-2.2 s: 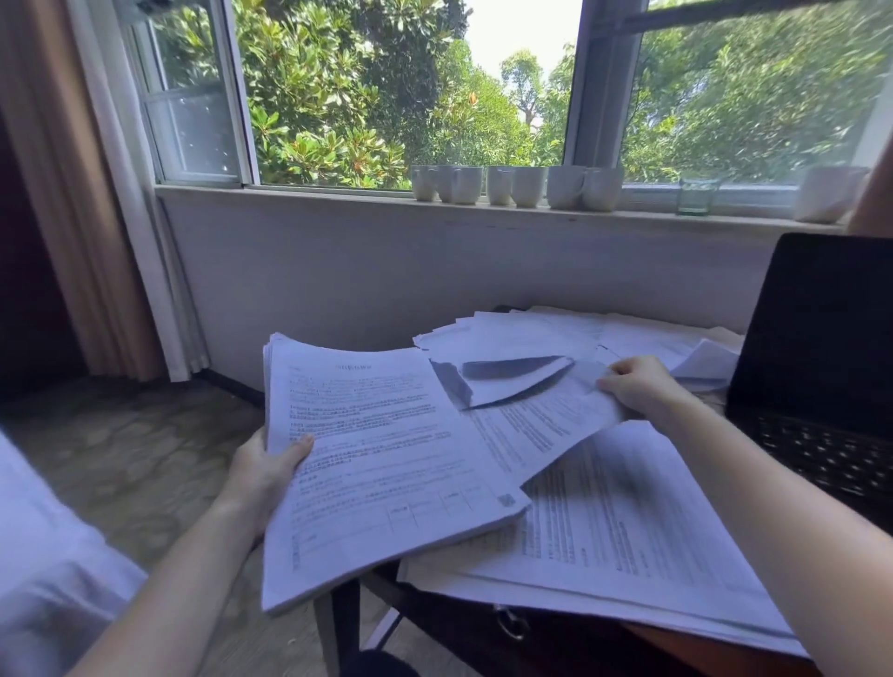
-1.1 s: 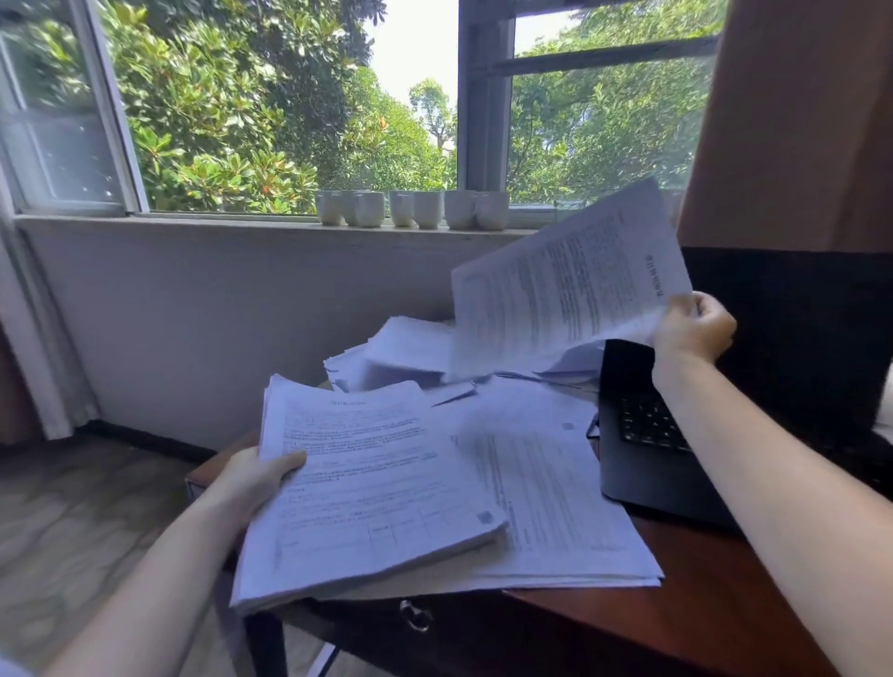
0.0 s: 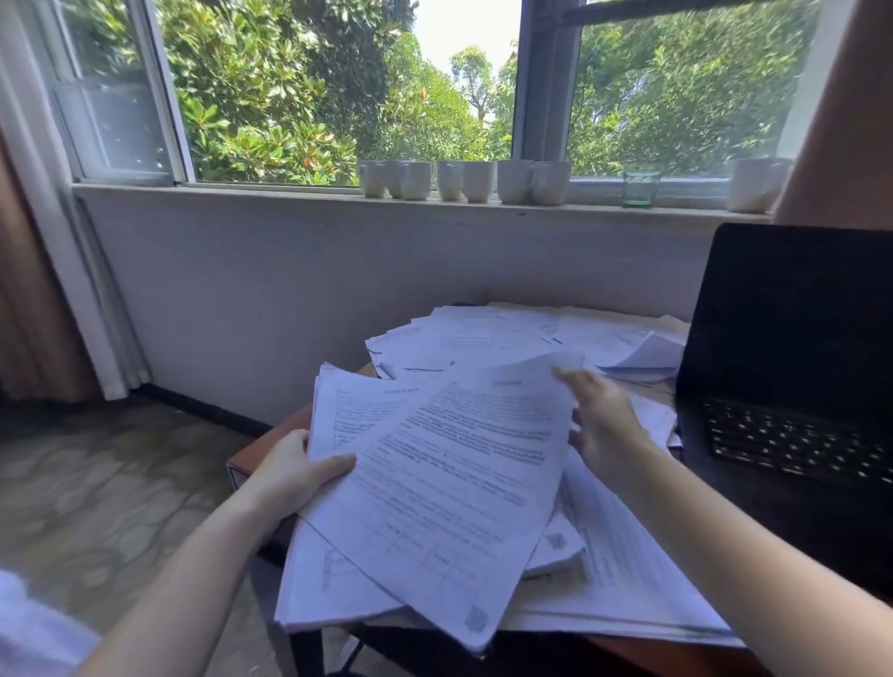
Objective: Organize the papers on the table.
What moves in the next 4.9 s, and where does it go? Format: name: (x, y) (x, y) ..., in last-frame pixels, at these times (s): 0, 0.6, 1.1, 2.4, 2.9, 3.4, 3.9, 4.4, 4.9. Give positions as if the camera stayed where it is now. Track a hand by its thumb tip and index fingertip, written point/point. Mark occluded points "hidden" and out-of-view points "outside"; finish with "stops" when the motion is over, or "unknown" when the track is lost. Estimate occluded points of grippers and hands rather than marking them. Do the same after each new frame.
thick stack of papers: (391, 510) (393, 495) (359, 507) (329, 417) (355, 473) (348, 517) (352, 503) (327, 477) (295, 453)
printed form with QR code: (453, 482) (440, 472) (364, 497) (325, 406) (352, 462) (283, 519) hidden hidden hidden
printed document sheets: (614, 537) (614, 537) (614, 537) (550, 455) (560, 321) (413, 411) (355, 492) (324, 470) (292, 443)
small bunch of white sheets: hidden hidden (433, 400) (433, 400) (433, 400) (433, 400) (433, 400) (433, 400) (392, 384)
left hand: (355, 457)/(340, 451) (315, 439)/(313, 439) (285, 460)/(309, 471) (255, 441)/(248, 429) (277, 472)/(266, 463) (276, 468)/(304, 481) (287, 482)/(291, 478) (251, 463)/(239, 453) (220, 462)/(218, 446)
right hand: (546, 370)/(547, 373) (499, 382)/(487, 359) (421, 409)/(408, 392) (579, 378)/(577, 385) (644, 324)/(634, 344) (498, 382)/(484, 392) (431, 449)/(436, 444) (464, 397)/(465, 379) (419, 411)/(435, 375)

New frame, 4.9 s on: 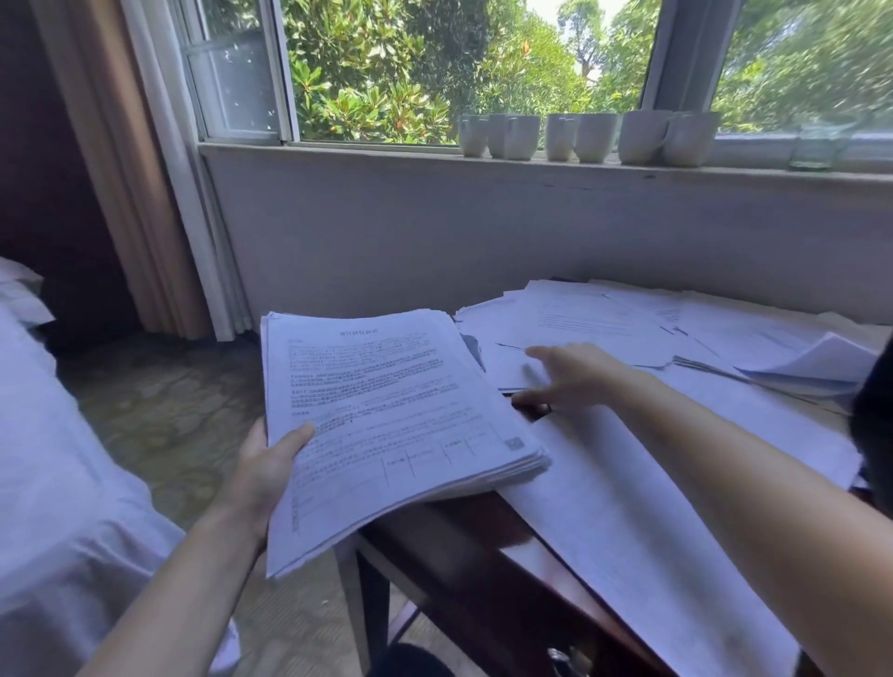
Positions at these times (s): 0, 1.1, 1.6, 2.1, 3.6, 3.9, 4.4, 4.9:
thick stack of papers: (384, 422) (411, 427) (434, 444) (442, 437) (466, 446) (464, 447) (455, 455) (449, 435)
printed document sheets: (384, 413) (410, 418) hidden hidden hidden hidden hidden hidden
small bunch of white sheets: (516, 368) (488, 291) (425, 431) (428, 445) (459, 420) (458, 422) (455, 474) hidden
lightly printed form: (593, 321) (593, 321) (593, 321) (593, 321) (588, 320) (573, 312) (477, 350) (447, 430)
left hand: (313, 421)/(311, 405) (344, 418)/(349, 411) (362, 375)/(395, 399) (372, 416)/(363, 371) (375, 419)/(358, 380) (376, 421)/(362, 385) (379, 424)/(366, 400) (371, 394)/(365, 407)
right hand: (514, 394)/(533, 356) (552, 297)/(544, 302) (459, 479)/(458, 471) (457, 417)/(455, 445) (576, 339)/(564, 337) (599, 319)/(595, 326) (498, 385)/(492, 389) (433, 506)/(397, 489)

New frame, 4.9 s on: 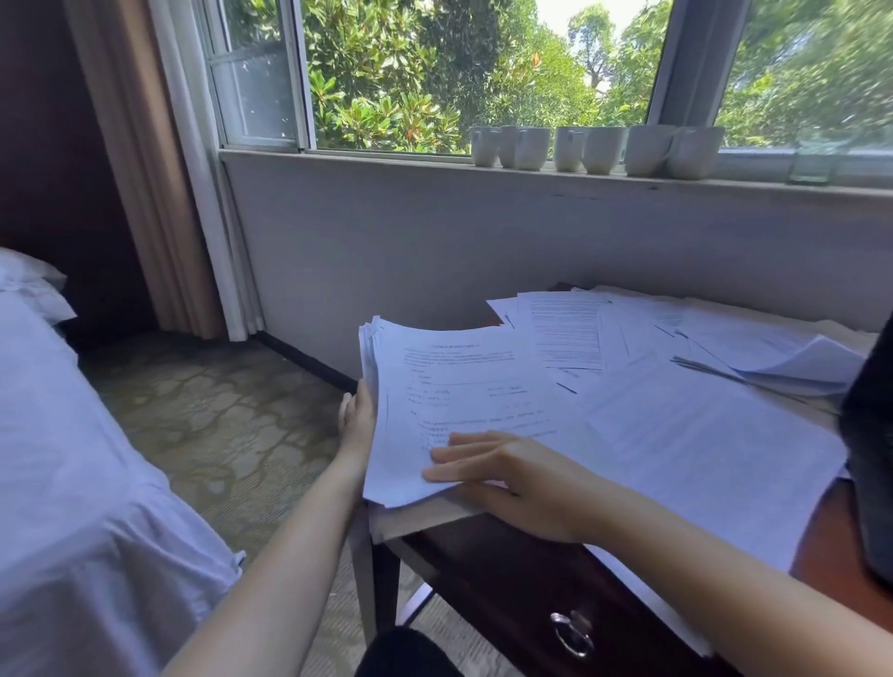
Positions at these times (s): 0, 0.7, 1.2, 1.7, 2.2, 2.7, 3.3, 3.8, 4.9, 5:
thick stack of papers: (460, 426) (464, 427) (461, 427) (448, 428) (432, 431) (410, 396) (458, 463) (460, 458) (452, 446) (450, 447)
lightly printed form: (467, 405) (470, 414) (468, 420) (459, 429) (440, 451) (402, 420) (444, 505) hidden hidden hidden
sheets with faint table print: (705, 468) (705, 468) (705, 468) (705, 468) (717, 503) (701, 443) (492, 382) (463, 463) (456, 439) (454, 441)
left hand: (389, 385)/(382, 398) (391, 416)/(384, 400) (398, 442)/(407, 452) (391, 467)/(401, 463) (373, 476)/(387, 463) (363, 451)/(374, 461) (391, 464)/(410, 467) (390, 438)/(399, 464) (386, 420)/(406, 448) (386, 419)/(406, 446)
right hand: (449, 482)/(416, 466) (537, 416)/(548, 399) (540, 419)/(545, 430) (560, 432)/(579, 440) (569, 589)/(607, 516) (709, 417)/(751, 477) (536, 432)/(532, 432) (527, 434)/(530, 433) (508, 552)/(479, 445) (507, 543)/(483, 454)

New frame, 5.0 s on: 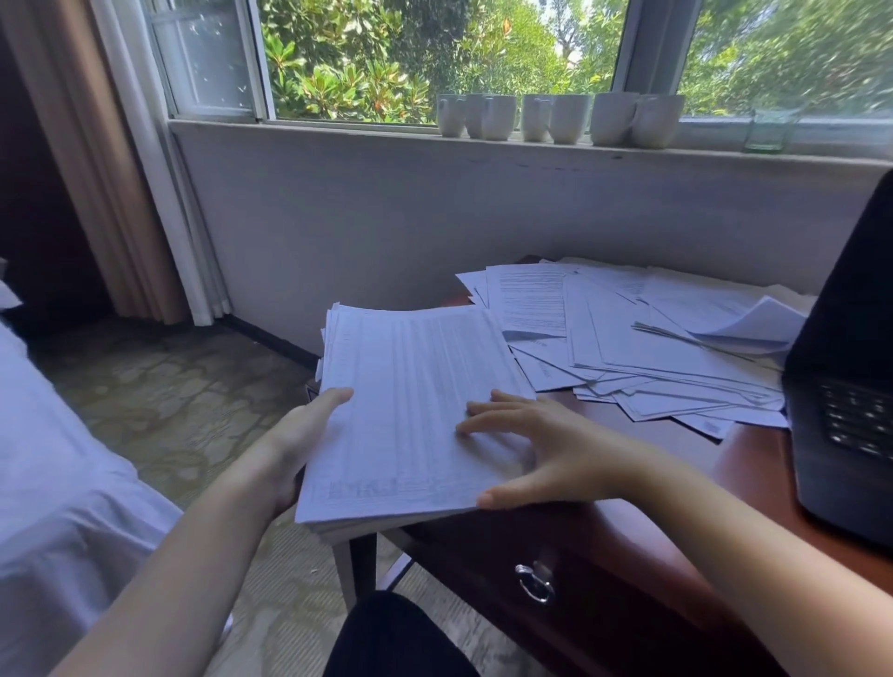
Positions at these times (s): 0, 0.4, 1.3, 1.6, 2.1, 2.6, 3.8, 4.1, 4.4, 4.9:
thick stack of papers: (416, 416) (419, 416) (427, 403) (430, 402) (440, 401) (427, 415) (430, 413) (402, 404) (408, 401) (415, 401)
sheets with faint table print: (416, 408) (419, 406) (426, 392) (430, 389) (441, 391) (395, 458) hidden hidden hidden hidden
blank white sheet: (621, 328) (621, 328) (621, 328) (621, 319) (609, 308) (476, 347) (431, 400) (401, 392) (407, 389) (414, 389)
left hand: (351, 391)/(373, 418) (356, 400)/(372, 426) (361, 373)/(317, 358) (373, 378)/(323, 376) (383, 385)/(336, 381) (390, 381)/(338, 378) (365, 385)/(342, 379) (330, 382)/(308, 374) (343, 377)/(324, 375) (347, 377)/(315, 375)
right hand: (471, 503)/(448, 421) (467, 514)/(441, 425) (576, 353)/(597, 332) (608, 354)/(616, 350) (594, 322)/(584, 322) (420, 411)/(441, 428) (528, 361)/(523, 378) (529, 342)/(528, 314) (515, 336)/(534, 314) (553, 288)/(557, 307)

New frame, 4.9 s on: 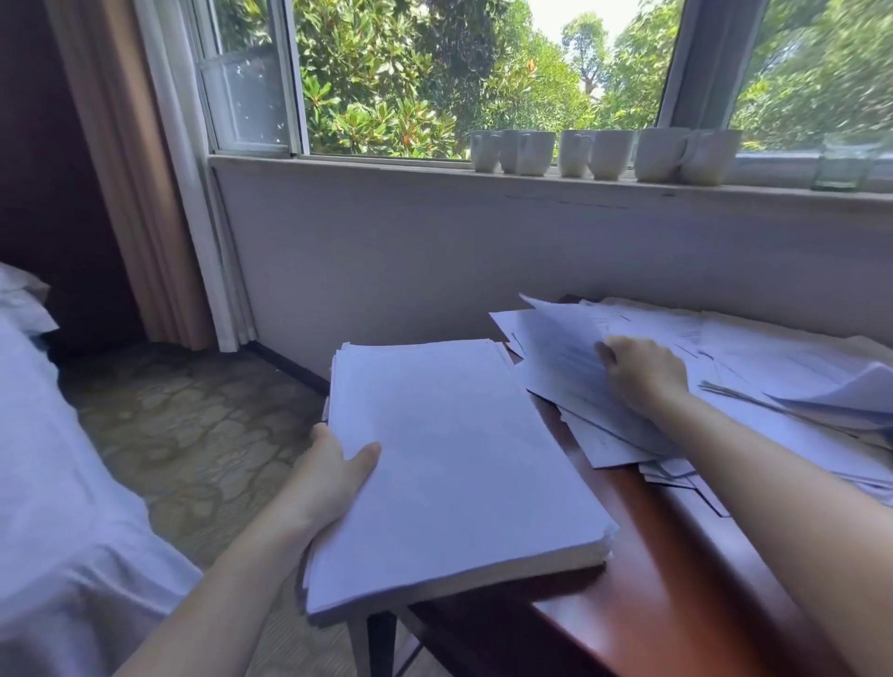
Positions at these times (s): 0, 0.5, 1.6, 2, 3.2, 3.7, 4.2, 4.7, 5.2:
thick stack of papers: (449, 468) (437, 485) (456, 501) (450, 512) (451, 512) (457, 510) (463, 502) stops
blank white sheet: (449, 458) (414, 524) (423, 540) (450, 540) hidden hidden hidden hidden hidden
densely printed text sheet: (579, 349) (461, 421) (517, 432) (540, 427) (473, 510) (475, 521) (465, 490) stops
printed form with QR code: hidden (595, 365) (595, 365) (595, 365) (595, 365) (595, 365) (595, 365) (595, 365) (612, 364)
left hand: (374, 439)/(338, 433) (363, 423)/(332, 436) (401, 465)/(359, 434) (354, 445)/(359, 448) (389, 456)/(351, 432) (389, 463)/(359, 430) (384, 425)/(361, 432) (378, 441)/(357, 445) (380, 437)/(355, 440)
right hand: (606, 340)/(610, 360) (512, 494)/(487, 479) (611, 445)/(604, 457) (646, 416)/(621, 406) (457, 345)/(436, 319) (553, 415)/(572, 369) (534, 393)/(510, 360) (534, 390)/(517, 355) (568, 416)/(604, 408)

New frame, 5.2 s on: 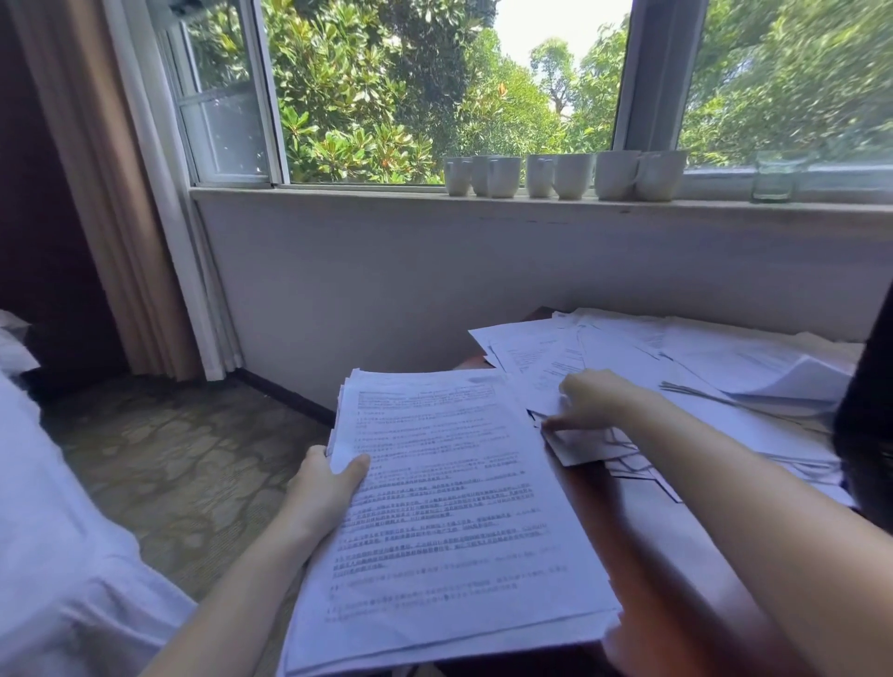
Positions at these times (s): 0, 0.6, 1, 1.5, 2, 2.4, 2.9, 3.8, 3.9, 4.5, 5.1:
thick stack of papers: (446, 505) (451, 497) (446, 501) (451, 510) (453, 509) (453, 506) (446, 506) (469, 477) (474, 478) (476, 480) (464, 490)
densely printed text sheet: (446, 498) (451, 490) (432, 502) (388, 543) (387, 427) (453, 513) (455, 582) hidden hidden hidden hidden
printed form with QR code: (565, 370) (582, 337) (491, 448) (477, 495) (499, 493) (500, 384) (461, 463) (476, 474) (481, 476) (480, 475) (419, 563)
plain white sheet: (684, 398) (684, 398) (684, 398) (684, 398) (684, 398) (684, 398) (684, 398) (684, 398) (676, 394) (655, 398) (501, 438)
left hand: (366, 451)/(342, 456) (361, 453)/(331, 460) (363, 442)/(329, 458) (374, 468)/(359, 458) (373, 463)/(344, 457) (357, 436)/(324, 451) (374, 469)/(338, 463) (399, 442)/(370, 431) (404, 442)/(375, 430) (401, 451)/(380, 424) (392, 407)/(376, 406)
right hand: (541, 421)/(574, 411) (594, 335)/(602, 354) (474, 409)/(488, 423) (487, 384)/(497, 401) (560, 379)/(570, 385) (604, 366)/(603, 364) (572, 418)/(575, 400) (615, 439)/(624, 405) (617, 439)/(637, 427) (628, 371)/(633, 400) (447, 507)/(427, 512)

